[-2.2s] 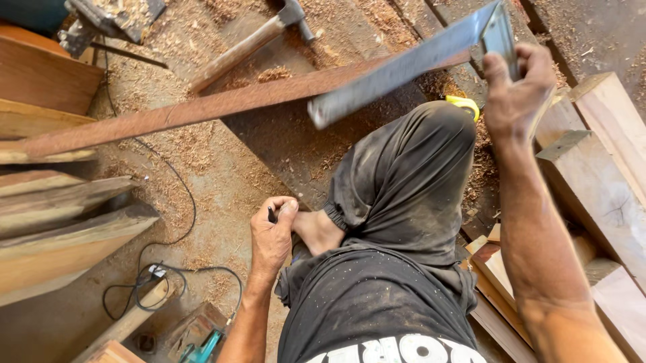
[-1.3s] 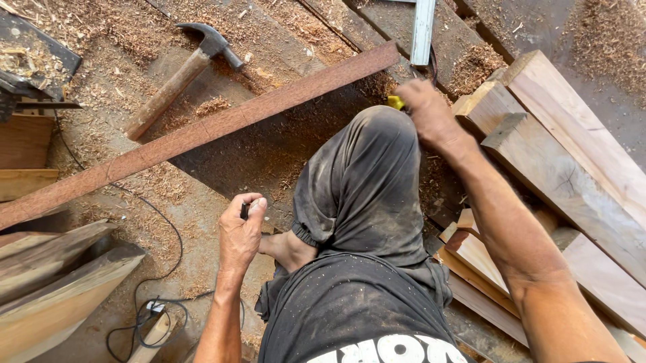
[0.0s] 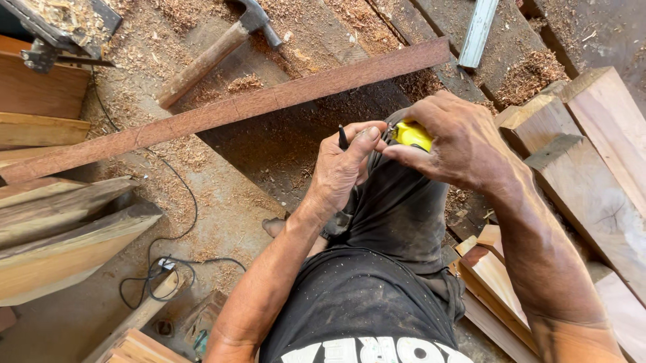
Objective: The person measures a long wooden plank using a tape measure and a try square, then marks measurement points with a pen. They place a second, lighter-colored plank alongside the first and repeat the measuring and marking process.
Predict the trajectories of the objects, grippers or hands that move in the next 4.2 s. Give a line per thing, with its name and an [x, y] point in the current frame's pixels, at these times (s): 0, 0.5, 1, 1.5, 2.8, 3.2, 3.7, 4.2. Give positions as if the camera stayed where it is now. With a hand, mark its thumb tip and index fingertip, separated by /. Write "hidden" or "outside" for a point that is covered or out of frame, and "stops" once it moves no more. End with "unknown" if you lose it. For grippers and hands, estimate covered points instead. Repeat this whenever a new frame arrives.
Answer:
yellow tape measure: [412, 136] [395, 82] [374, 88] [365, 85] [340, 81] [365, 84] [347, 83] [343, 92]
black pen: [343, 139] [281, 109] [268, 132] [261, 121] [227, 115] [219, 138] [248, 238] [256, 253]
left hand: [372, 132]/[383, 128] [300, 101]/[301, 105] [275, 112]/[268, 119] [274, 105]/[265, 112] [242, 103]/[240, 111] [232, 128]/[235, 132] [258, 239]/[252, 242] [273, 257]/[262, 245]
right hand: [388, 156]/[405, 124] [442, 67]/[446, 63] [453, 64]/[459, 59] [439, 61]/[443, 56] [423, 59]/[431, 57] [426, 61]/[431, 59] [401, 67]/[408, 61] [392, 82]/[395, 82]

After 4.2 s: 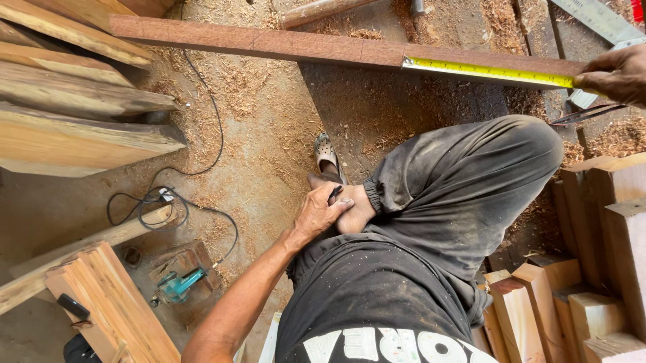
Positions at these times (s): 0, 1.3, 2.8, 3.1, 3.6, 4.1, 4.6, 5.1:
yellow tape measure: [495, 73] [511, 78] [512, 73] [515, 74] [514, 72] stops
black pen: [335, 194] [342, 194] [344, 192] [345, 191] [346, 190] stops
left hand: [352, 203]/[342, 190] [361, 206]/[350, 194] [365, 205]/[355, 192] stops
right hand: [558, 77]/[557, 80] [567, 84]/[569, 84] [566, 82]/[576, 81] [554, 81]/[562, 85] [567, 75]/[574, 86] [563, 78]/[574, 89] [561, 78]/[570, 88] [566, 75]/[577, 88]

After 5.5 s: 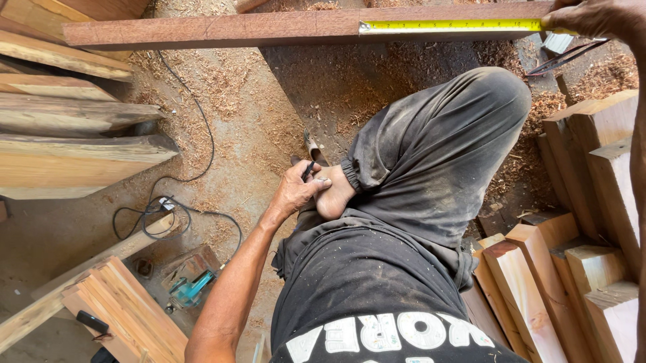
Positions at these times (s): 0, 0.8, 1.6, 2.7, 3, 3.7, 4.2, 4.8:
yellow tape measure: [457, 25] [456, 25] [460, 23] [463, 22] [461, 21] [453, 20] [455, 12] [455, 11]
black pen: [308, 170] [308, 170] [311, 170] [317, 156] [348, 56] outside outside outside
left hand: [329, 183]/[319, 172] [329, 183]/[319, 172] [331, 182]/[322, 172] [331, 164]/[324, 164] [359, 55]/[355, 52] outside [361, 12]/[361, 5] [359, 7]/[360, 6]
right hand: [507, 24]/[520, 24] [503, 23]/[517, 26] [519, 19]/[530, 23] [541, 16]/[545, 15] [543, 16]/[547, 11] [541, 9]/[543, 12] [548, 12]/[550, 11] [546, 11]/[551, 5]

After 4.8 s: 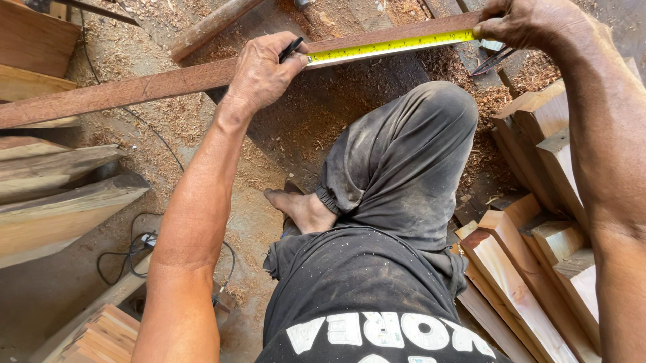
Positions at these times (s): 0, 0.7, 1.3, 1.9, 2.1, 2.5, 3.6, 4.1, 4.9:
black pen: [290, 49] [290, 46] [277, 35] [276, 34] [281, 38] [289, 44] hidden [277, 47] [278, 44]
left hand: [303, 59]/[304, 57] [304, 55]/[305, 56] [302, 48]/[303, 48] [300, 42]/[300, 48] [307, 52]/[306, 52] [310, 56]/[310, 55] [297, 60]/[289, 62] [290, 61]/[281, 61] [293, 58]/[286, 57]
right hand: [478, 32]/[481, 23] [482, 32]/[484, 22] [478, 33]/[482, 25] [476, 31]/[482, 27] [479, 31]/[484, 27] [477, 32]/[484, 27] [469, 37]/[484, 34] [477, 31]/[494, 28] [480, 29]/[486, 22]

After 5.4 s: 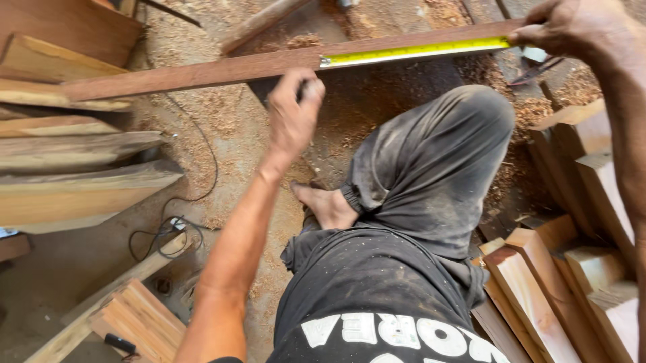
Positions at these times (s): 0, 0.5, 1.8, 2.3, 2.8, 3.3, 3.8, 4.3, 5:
black pen: [302, 91] [333, 202] [328, 205] stops
left hand: [319, 89]/[315, 85] [351, 220]/[334, 195] [347, 217]/[331, 197] stops
right hand: [512, 37]/[519, 35] [501, 41]/[518, 40] [485, 46]/[518, 44] [490, 50]/[511, 41] [495, 49]/[511, 33] [506, 46]/[519, 36] [510, 42]/[520, 37] [496, 45]/[519, 36] [496, 45]/[522, 31]

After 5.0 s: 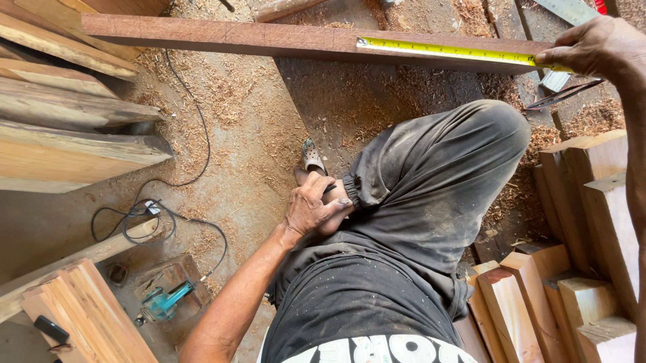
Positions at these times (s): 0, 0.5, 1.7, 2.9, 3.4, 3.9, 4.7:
yellow tape measure: [454, 51] [455, 52] [451, 54] [522, 67] [442, 52] stops
black pen: [330, 188] [329, 183] [357, 23] hidden [329, 192] stops
left hand: [346, 206]/[334, 181] [349, 190]/[334, 178] [362, 37]/[358, 41] [331, 57]/[325, 71] [337, 189]/[332, 182] [342, 197]/[333, 184] [344, 199]/[336, 183]
right hand: [523, 60]/[548, 53] [525, 58]/[544, 56] [526, 60]/[540, 61] [528, 67]/[544, 72] [502, 49]/[522, 57] [500, 50]/[522, 51] [508, 55]/[529, 54]

